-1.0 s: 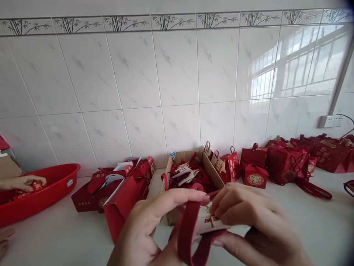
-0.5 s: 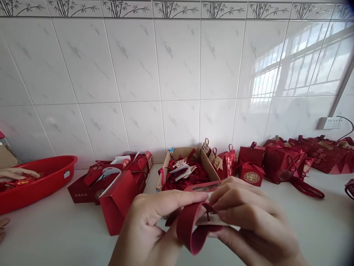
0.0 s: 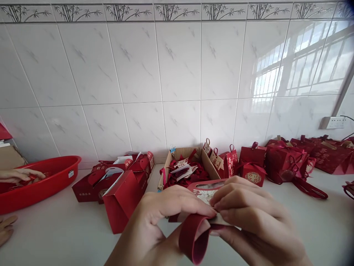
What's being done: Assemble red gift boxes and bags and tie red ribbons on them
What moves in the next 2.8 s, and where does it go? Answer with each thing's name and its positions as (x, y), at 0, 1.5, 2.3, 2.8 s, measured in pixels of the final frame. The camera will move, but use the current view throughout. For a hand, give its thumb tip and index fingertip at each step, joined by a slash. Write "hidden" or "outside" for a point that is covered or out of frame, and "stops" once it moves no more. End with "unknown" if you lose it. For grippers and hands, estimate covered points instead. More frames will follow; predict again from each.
red gift bag with wedding card and ribbon: (202, 199) (195, 192) (197, 201) (186, 221)
left hand: (206, 223)/(222, 219) (195, 208)/(206, 218) (197, 216)/(209, 209) (186, 181)/(186, 182)
right hand: (217, 227)/(220, 235) (225, 212)/(214, 217) (221, 216)/(213, 224) (191, 195)/(191, 190)

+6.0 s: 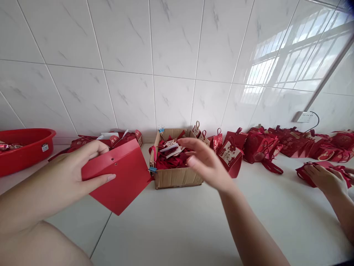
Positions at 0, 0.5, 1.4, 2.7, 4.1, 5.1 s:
red paper gift bag: (124, 180) (143, 194) (181, 163) (150, 156) (107, 157) (166, 171)
white wedding couple card: hidden hidden hidden hidden (174, 149) (206, 117)
right hand: (184, 159)/(181, 143) (157, 187)/(158, 165) (197, 146)/(208, 146) (200, 134)/(195, 136) (181, 136)/(183, 135) (208, 136)/(220, 117)

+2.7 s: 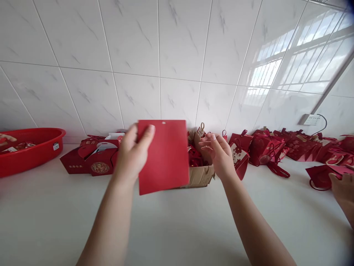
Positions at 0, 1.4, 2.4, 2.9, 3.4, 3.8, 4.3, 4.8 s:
red paper gift bag: (163, 156) (126, 155) (182, 170) (172, 171) (189, 178) stops
white wedding couple card: hidden (179, 149) (217, 118) (186, 143) (198, 154) (196, 153) (194, 156) (196, 156)
left hand: (157, 125)/(156, 130) (108, 118)/(108, 129) (185, 144)/(175, 156) (165, 130)/(166, 137) (179, 135)/(182, 145) (191, 138)/(188, 134) (191, 141)/(189, 138) (194, 142)/(190, 140)
right hand: (209, 135)/(203, 137) (187, 136)/(189, 136) (220, 137)/(230, 119) (196, 149)/(205, 139) (210, 137)/(204, 136) (201, 142)/(202, 137) (199, 144)/(202, 143) (202, 144)/(204, 143)

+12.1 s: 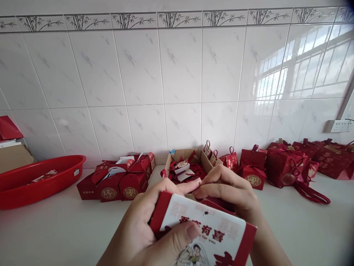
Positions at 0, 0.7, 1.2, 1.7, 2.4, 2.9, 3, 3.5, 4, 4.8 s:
red paper gift bag: (196, 240) (179, 218) (183, 214) (184, 209) (191, 203) (192, 186) (194, 184) (195, 184) (197, 182) (179, 180)
white wedding couple card: (200, 236) (183, 192) (186, 196) (187, 195) (193, 200) (194, 185) (195, 183) (195, 183) (199, 183) (186, 180)
dark red ribbon loop: (213, 203) (256, 180) (219, 184) (219, 185) (215, 172) (195, 212) (191, 207) (188, 210) (197, 224) (211, 225)
left hand: (197, 231)/(190, 210) (185, 176)/(173, 179) (186, 187)/(185, 182) (186, 191)/(189, 182) (189, 207)/(194, 193) (183, 207)/(193, 201) (181, 204)/(191, 198) (184, 204)/(195, 200) (185, 222)/(198, 213) (182, 202)/(198, 214)
right hand: (202, 209)/(191, 196) (229, 179)/(232, 177) (202, 188)/(201, 189) (202, 190)/(199, 190) (205, 188)/(212, 184) (201, 213)/(197, 216) (200, 213)/(195, 217) (198, 210)/(193, 217) (204, 211)/(202, 217) (203, 214)/(193, 196)

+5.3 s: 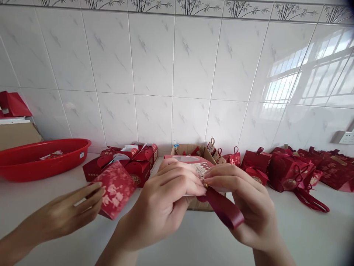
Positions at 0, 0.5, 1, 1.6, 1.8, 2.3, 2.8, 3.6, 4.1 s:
red paper gift bag: (191, 170) (194, 182) (203, 179) (198, 213) (196, 206) (190, 201) (196, 205) (202, 208) (230, 199)
white wedding couple card: (198, 170) (200, 180) (207, 177) (208, 191) (211, 185) (205, 180) (209, 183) (216, 189) (238, 187)
dark red ribbon loop: (223, 208) (229, 218) (219, 210) (227, 162) (230, 156) (223, 153) (228, 155) (228, 159) (252, 159)
left hand: (193, 188)/(207, 200) (198, 195)/(214, 186) (197, 187)/(210, 189) (197, 195)/(193, 173) (199, 195)/(200, 172) (202, 186)/(203, 167) (203, 187)/(204, 168) (206, 194)/(208, 170) (205, 195)/(201, 166)
right hand: (218, 200)/(209, 190) (223, 202)/(214, 199) (221, 193)/(212, 196) (218, 174)/(220, 169) (222, 165)/(223, 161) (217, 163)/(215, 158) (219, 164)/(220, 160) (235, 157)/(228, 150) (253, 156)/(253, 152)

